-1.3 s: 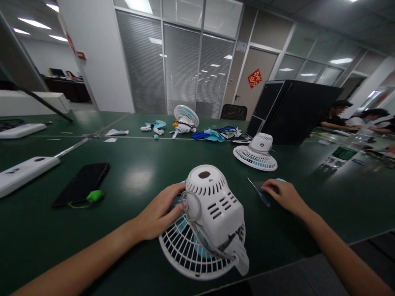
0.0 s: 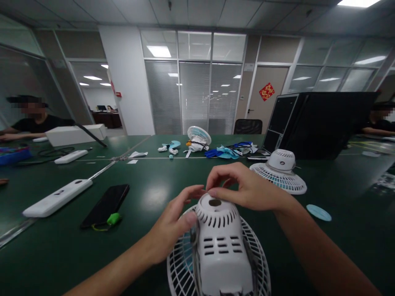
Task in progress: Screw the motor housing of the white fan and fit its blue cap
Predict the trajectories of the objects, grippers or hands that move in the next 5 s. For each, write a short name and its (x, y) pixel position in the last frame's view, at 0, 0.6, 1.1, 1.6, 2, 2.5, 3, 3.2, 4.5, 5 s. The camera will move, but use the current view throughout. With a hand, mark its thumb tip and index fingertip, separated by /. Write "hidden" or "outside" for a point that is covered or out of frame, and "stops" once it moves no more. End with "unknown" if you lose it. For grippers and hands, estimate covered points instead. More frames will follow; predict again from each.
white fan with blue blades: (219, 247) (234, 253) (233, 258) (233, 259) (231, 256) (231, 256) (230, 258) (229, 263) (227, 262) (228, 258)
screwdriver with translucent purple handle: (286, 231) (286, 231) (286, 231) (286, 231) (286, 231) (286, 231) (286, 231) (286, 231) (274, 174) (231, 193)
small metal screw: hidden (231, 229) (232, 241) hidden hidden hidden hidden (235, 242) stops
left hand: (202, 210)/(207, 191) outside/(239, 221) outside/(241, 225) outside/(240, 224) outside/(241, 222) outside/(240, 223) outside/(240, 217) outside/(233, 205) outside/(232, 203) outside/(235, 208)
right hand: (210, 193)/(208, 194) (232, 230)/(230, 229) (229, 249)/(231, 247) (225, 245)/(227, 248) (231, 246)/(233, 250) (233, 246)/(233, 253) (246, 251)/(237, 248) (270, 231)/(252, 210) (269, 175)/(277, 166) (236, 167)/(222, 136)

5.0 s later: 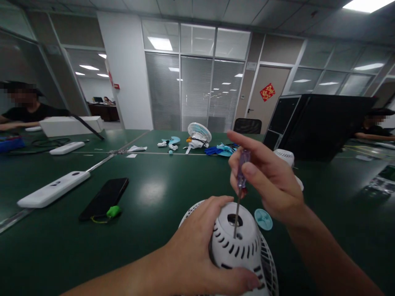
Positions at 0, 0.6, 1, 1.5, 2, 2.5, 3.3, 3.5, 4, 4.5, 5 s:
white fan with blue blades: (232, 251) (234, 250) (234, 250) (234, 251) (234, 252) (235, 252) (237, 256) stops
screwdriver with translucent purple handle: (241, 187) (251, 187) (251, 187) (252, 193) (248, 191) (251, 195) (257, 192) (255, 193) (256, 194) (261, 197) (263, 195)
left hand: (257, 293)/(238, 204) (258, 290)/(236, 202) (256, 288)/(236, 202) (258, 286)/(241, 206) (258, 287)/(241, 204) (247, 258)/(251, 231) (242, 235)/(250, 238) (241, 233)/(250, 239) (241, 235)/(249, 240) (240, 234)/(249, 239) (240, 235)/(249, 236)
right hand: (247, 161)/(235, 129) (254, 167)/(247, 128) (242, 182)/(255, 135) (255, 186)/(261, 161) (250, 177)/(247, 156) (256, 182)/(251, 157) (251, 182)/(256, 157) (260, 175)/(254, 156) (260, 177)/(245, 152) (265, 183)/(259, 164) (248, 196)/(266, 153)

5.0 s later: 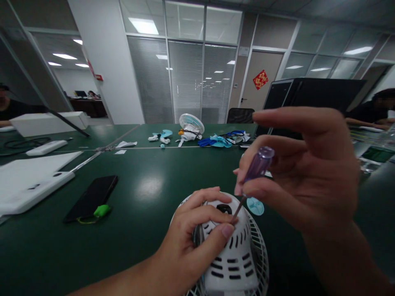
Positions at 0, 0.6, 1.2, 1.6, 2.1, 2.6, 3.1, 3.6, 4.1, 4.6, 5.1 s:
white fan with blue blades: (226, 249) (224, 255) (225, 257) (220, 246) (222, 243) (223, 248) (221, 247) (218, 245) (222, 245) (223, 245) (232, 244)
round light blue cap: (256, 206) (256, 206) (254, 211) hidden hidden hidden hidden hidden hidden hidden (261, 227)
screwdriver with translucent purple handle: (248, 184) (264, 190) (269, 202) (274, 220) stops
left hand: (229, 226)/(238, 225) (222, 233)/(238, 226) (226, 235)/(239, 224) (225, 231)/(216, 194) (233, 251)/(214, 187) (234, 250)/(216, 192) (235, 250)/(218, 193) (237, 252)/(220, 193) (236, 250)/(220, 194) (231, 243)/(225, 195) (229, 235)/(223, 195)
right hand: (233, 186)/(251, 133) (265, 191)/(281, 203) (250, 210)/(244, 194) (251, 178)/(240, 165) (235, 215)/(218, 200) (230, 207)/(222, 209) (231, 224)/(215, 209) (233, 222)/(213, 202) (233, 220)/(216, 207) (224, 216)/(231, 208) (221, 233)/(247, 214)

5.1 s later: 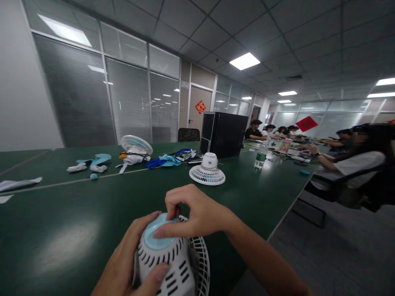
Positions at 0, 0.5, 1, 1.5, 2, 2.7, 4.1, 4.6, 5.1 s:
white fan with blue blades: (167, 261) (161, 266) (160, 267) (156, 269) (156, 268) (156, 268) (156, 266) stops
screwdriver with translucent purple handle: (194, 222) (194, 222) (194, 222) (209, 215) (182, 207) hidden (179, 208) stops
left hand: (163, 254)/(160, 217) (163, 256)/(161, 216) (162, 259)/(159, 217) stops
right hand: (148, 254)/(175, 227) (146, 250)/(173, 226) (176, 208)/(181, 205) (209, 219)/(208, 216) (181, 210)/(181, 206) unknown

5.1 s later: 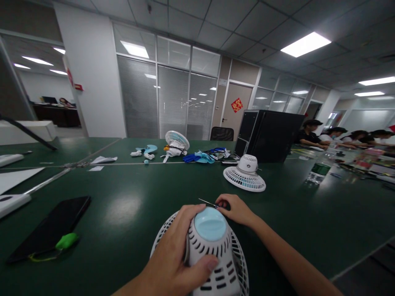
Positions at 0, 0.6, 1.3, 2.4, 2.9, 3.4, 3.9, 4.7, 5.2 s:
white fan with blue blades: (206, 255) (206, 254) (205, 258) (209, 260) (240, 225) (249, 206) (255, 197) (272, 198) (270, 198)
round light blue cap: (210, 224) (210, 223) (204, 218) (236, 203) hidden hidden hidden hidden hidden
left hand: (210, 254)/(208, 209) (210, 254)/(207, 209) (182, 220)/(184, 200) (172, 203)/(177, 207) stops
right hand: (215, 208)/(216, 204) (218, 193)/(216, 188) (184, 284)/(174, 217) (219, 218)/(213, 198) (280, 191)/(267, 185) (277, 193)/(271, 187) (282, 198)/(274, 194) (306, 209)/(287, 196) (310, 209)/(291, 195)

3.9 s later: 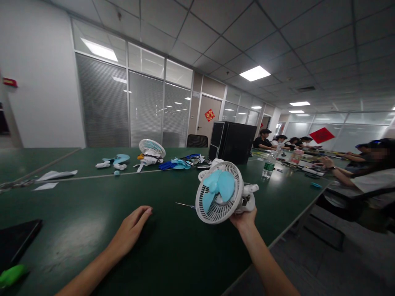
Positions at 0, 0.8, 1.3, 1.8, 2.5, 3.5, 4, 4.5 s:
white fan with blue blades: (223, 193) (234, 191) (233, 192) (229, 193) (223, 194) (232, 181) (245, 175) (241, 176)
right hand: (241, 190)/(237, 188) (256, 195)/(244, 188) (258, 195)/(247, 187) unknown

